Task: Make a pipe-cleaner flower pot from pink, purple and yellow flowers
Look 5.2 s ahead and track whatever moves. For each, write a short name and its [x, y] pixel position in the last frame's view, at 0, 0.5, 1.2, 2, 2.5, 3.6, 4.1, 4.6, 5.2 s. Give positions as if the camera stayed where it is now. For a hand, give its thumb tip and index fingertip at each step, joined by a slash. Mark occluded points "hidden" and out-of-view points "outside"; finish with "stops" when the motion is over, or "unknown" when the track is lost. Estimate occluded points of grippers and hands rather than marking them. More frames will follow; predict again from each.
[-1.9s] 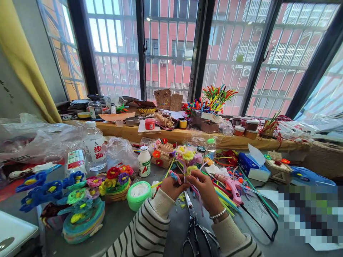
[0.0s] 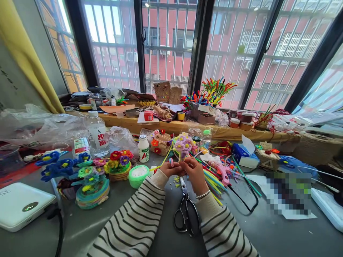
pink, purple and yellow pipe-cleaner bouquet: [184, 146] [186, 149] [188, 149] [194, 152] [197, 152] [196, 152] [178, 162] [174, 168] [175, 168]
green pipe-cleaner pot: [139, 176] [139, 176] [139, 176] [139, 176] [139, 176] [156, 185] [167, 192] [165, 196] [165, 196]
left hand: [183, 168]/[184, 169] [186, 171]/[186, 172] [188, 172]/[187, 174] [188, 175]/[188, 175] [189, 175]/[187, 176] [150, 194]/[152, 186] [163, 203]/[164, 193] [163, 186]/[161, 180] [165, 190]/[164, 180]
right hand: [181, 163]/[182, 164] [184, 161]/[183, 162] [184, 163]/[183, 168] [189, 159]/[188, 157] [192, 157]/[191, 157] [189, 159]/[189, 158] [172, 172]/[172, 169] [167, 178]/[167, 172] [167, 180]/[167, 171]

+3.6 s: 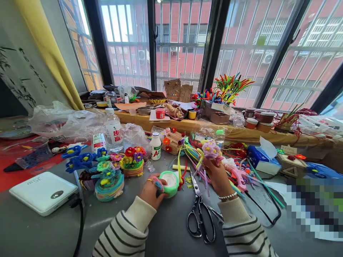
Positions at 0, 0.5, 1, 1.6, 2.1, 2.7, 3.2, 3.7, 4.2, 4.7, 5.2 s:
pink, purple and yellow pipe-cleaner bouquet: [211, 153] [192, 162] [187, 167] [188, 168] [189, 171] [188, 172] [187, 172] [190, 172] [189, 172] [186, 173] [185, 173]
green pipe-cleaner pot: [169, 183] [179, 192] [179, 196] stops
left hand: [162, 192]/[165, 184] [176, 202]/[176, 192] [176, 186]/[174, 179] [177, 189]/[176, 179] [178, 188]/[176, 184] [177, 200]/[177, 190] [178, 203]/[177, 198] stops
right hand: [204, 159]/[204, 158] [186, 173]/[186, 169] [180, 178]/[180, 171] [181, 180]/[180, 170] [180, 184]/[181, 178] [181, 184]/[180, 180] [179, 184]/[179, 182] [180, 184]/[181, 181] [181, 185]/[181, 184] [179, 186]/[179, 182] [179, 187]/[177, 178]

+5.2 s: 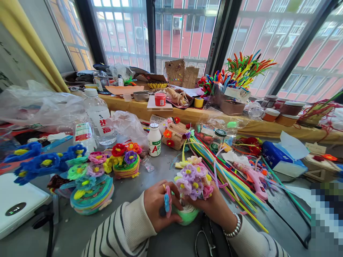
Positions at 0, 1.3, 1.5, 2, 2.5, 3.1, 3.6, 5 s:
left hand: [182, 221]/[183, 211] [186, 200]/[182, 194] [187, 200]/[182, 196] [186, 204]/[183, 187] [187, 211]/[181, 193] [186, 220]/[182, 185] stops
right hand: [185, 199]/[183, 186] [186, 199]/[184, 185] [187, 200]/[185, 185] [188, 196]/[187, 182] [189, 194]/[188, 176] [188, 193]/[187, 181] [188, 193]/[186, 184] [186, 194]/[184, 187]

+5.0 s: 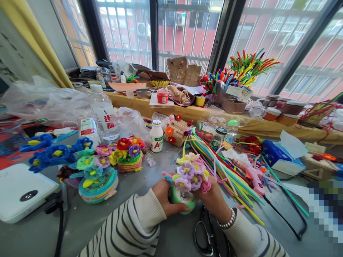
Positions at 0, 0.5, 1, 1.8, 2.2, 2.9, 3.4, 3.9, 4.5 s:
left hand: [186, 210]/[182, 178] [186, 210]/[183, 179] [188, 212]/[184, 181] [188, 205]/[185, 180] [186, 194]/[182, 178] [185, 191]/[182, 178] [187, 191]/[182, 181] [190, 195]/[180, 178] [189, 194]/[180, 178]
right hand: [187, 186]/[185, 180] [187, 186]/[184, 181] [187, 185]/[185, 182] [187, 187]/[184, 181] [187, 187]/[184, 176] [186, 185]/[185, 172] [187, 185]/[185, 175] stops

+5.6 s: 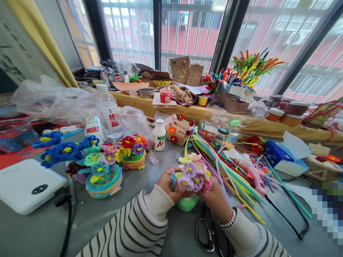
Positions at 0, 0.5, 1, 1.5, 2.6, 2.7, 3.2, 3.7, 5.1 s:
left hand: [190, 191]/[184, 174] [189, 194]/[184, 176] [189, 205]/[182, 174] [190, 207]/[183, 173] [191, 192]/[185, 181] stops
right hand: [189, 187]/[187, 175] [187, 187]/[187, 174] [189, 193]/[187, 173] [187, 192]/[188, 169] [189, 188]/[188, 166] [189, 189]/[187, 166] [188, 188]/[184, 175] [187, 186]/[182, 174] [186, 186]/[182, 169]

